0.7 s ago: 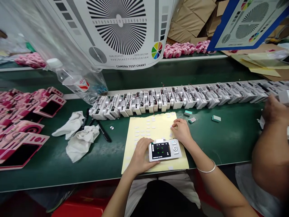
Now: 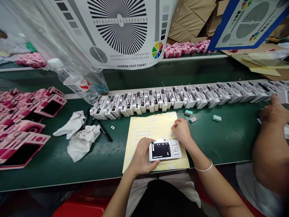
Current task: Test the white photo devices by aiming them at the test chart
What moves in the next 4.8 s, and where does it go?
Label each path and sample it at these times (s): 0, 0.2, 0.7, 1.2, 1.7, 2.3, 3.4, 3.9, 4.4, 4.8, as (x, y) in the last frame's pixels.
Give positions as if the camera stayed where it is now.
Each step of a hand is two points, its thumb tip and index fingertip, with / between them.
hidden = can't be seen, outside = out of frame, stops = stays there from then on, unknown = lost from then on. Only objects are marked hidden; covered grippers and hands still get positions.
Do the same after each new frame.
white digital camera: (165, 150) (165, 150) (165, 150) (163, 149) (163, 150) (163, 150) (163, 149) (163, 149) (164, 148) (175, 165)
small white oval sticker: hidden hidden hidden (165, 154) (166, 154) (167, 154) hidden hidden (166, 153) (175, 177)
left hand: (157, 159)/(156, 142) (159, 159)/(155, 142) (160, 159)/(155, 141) (159, 159)/(155, 141) (160, 159)/(156, 141) (160, 159)/(156, 141) (160, 159)/(156, 141) (160, 160)/(156, 141) (159, 158)/(153, 141) (160, 201)/(148, 147)
right hand: (174, 127)/(173, 129) (174, 127)/(172, 129) (173, 127)/(170, 127) (169, 153)/(166, 151) (170, 154)/(168, 152) (170, 153)/(168, 153) (168, 152)/(166, 157) (168, 152)/(166, 156) (172, 158)/(169, 144) (189, 190)/(186, 133)

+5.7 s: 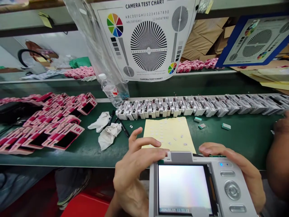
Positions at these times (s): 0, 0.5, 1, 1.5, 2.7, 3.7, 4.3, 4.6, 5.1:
white digital camera: (200, 188) (200, 183) (190, 173) (192, 172) (198, 170) (180, 151) (178, 149) (176, 147) (171, 143)
small white oval sticker: (199, 193) (201, 205) (185, 186) (188, 187) (196, 185) (179, 160) (178, 155) (177, 151) (172, 145)
left hand: (164, 167)/(165, 157) (154, 158)/(168, 154) (187, 188)/(153, 133) (176, 186)/(153, 140) (199, 203)/(167, 140) (177, 169)/(166, 139) (175, 160)/(165, 139) (173, 156)/(163, 141) (169, 148)/(161, 140)
right hand: (223, 197)/(230, 154) outside/(221, 148) (197, 204)/(215, 147) (208, 210)/(210, 142) (221, 211)/(206, 138) (198, 162)/(194, 134) (198, 156)/(191, 133) (192, 149)/(185, 133) (187, 142)/(184, 131)

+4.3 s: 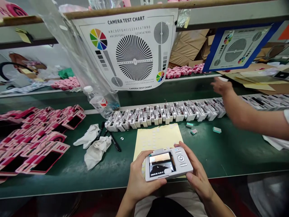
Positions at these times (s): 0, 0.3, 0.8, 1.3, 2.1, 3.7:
white digital camera: (168, 163) (167, 160) (163, 155) (157, 157) (168, 173) (168, 171)
small white oval sticker: (168, 171) (168, 165) (163, 158) hidden hidden (172, 180)
left hand: (164, 178)/(154, 153) (164, 171)/(154, 154) (160, 162)/(153, 153) (158, 163)/(147, 154) (165, 185)/(152, 165) (167, 186)/(155, 160)
right hand: (187, 172)/(180, 144) (183, 162)/(176, 143) (178, 154)/(175, 140) (171, 149)/(168, 153) (186, 162)/(169, 152) (184, 148)/(173, 155)

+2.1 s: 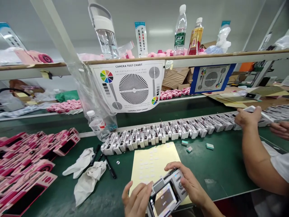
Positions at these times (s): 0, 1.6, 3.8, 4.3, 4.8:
white digital camera: (168, 194) (168, 193) (169, 49) stops
right hand: (183, 179)/(168, 171) (181, 166)/(171, 174) (156, 109)/(156, 105) (162, 137)/(165, 135) (159, 141)/(160, 139)

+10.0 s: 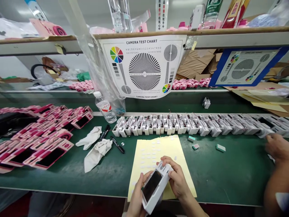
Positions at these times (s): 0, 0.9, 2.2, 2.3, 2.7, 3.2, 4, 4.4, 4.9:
white digital camera: (156, 186) (151, 184) (159, 149) (159, 150) (159, 151) (158, 151) (159, 150) (158, 143) (156, 142)
left hand: (146, 171)/(156, 170) (138, 169)/(149, 167) (152, 143)/(155, 137) (152, 142)/(155, 137) (150, 142)/(154, 139) (150, 146)/(152, 138) (154, 156)/(156, 138) (155, 150)/(150, 135) (144, 137)/(149, 139)
right hand: (166, 172)/(162, 167) (165, 178)/(156, 159) (165, 148)/(164, 143) (165, 148)/(164, 144) (165, 149)/(164, 144) (165, 148)/(164, 145) (165, 139)/(165, 138) (167, 140)/(166, 136) (246, 127)/(254, 130)

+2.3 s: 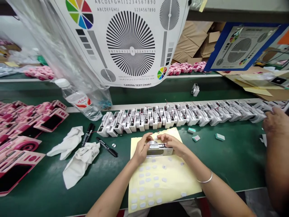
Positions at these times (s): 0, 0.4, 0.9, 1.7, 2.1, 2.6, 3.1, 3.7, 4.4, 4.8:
white digital camera: (159, 149) (159, 151) (158, 151) (159, 149) (156, 141) (155, 143) stops
left hand: (150, 141)/(153, 134) (148, 142)/(151, 137) (148, 148)/(149, 137) (153, 155)/(154, 135) (154, 149)/(146, 132) (140, 138)/(146, 137) (152, 148)/(148, 139) (151, 151)/(145, 138) (155, 154)/(146, 140) (154, 151)/(146, 140)
right hand: (166, 146)/(164, 141) (166, 148)/(164, 143) (165, 147)/(164, 143) (165, 137)/(165, 134) (167, 136)/(165, 131) (267, 120)/(278, 123) (179, 134)/(170, 133) (170, 144)/(165, 131) (171, 143)/(166, 132) (168, 140)/(164, 132)

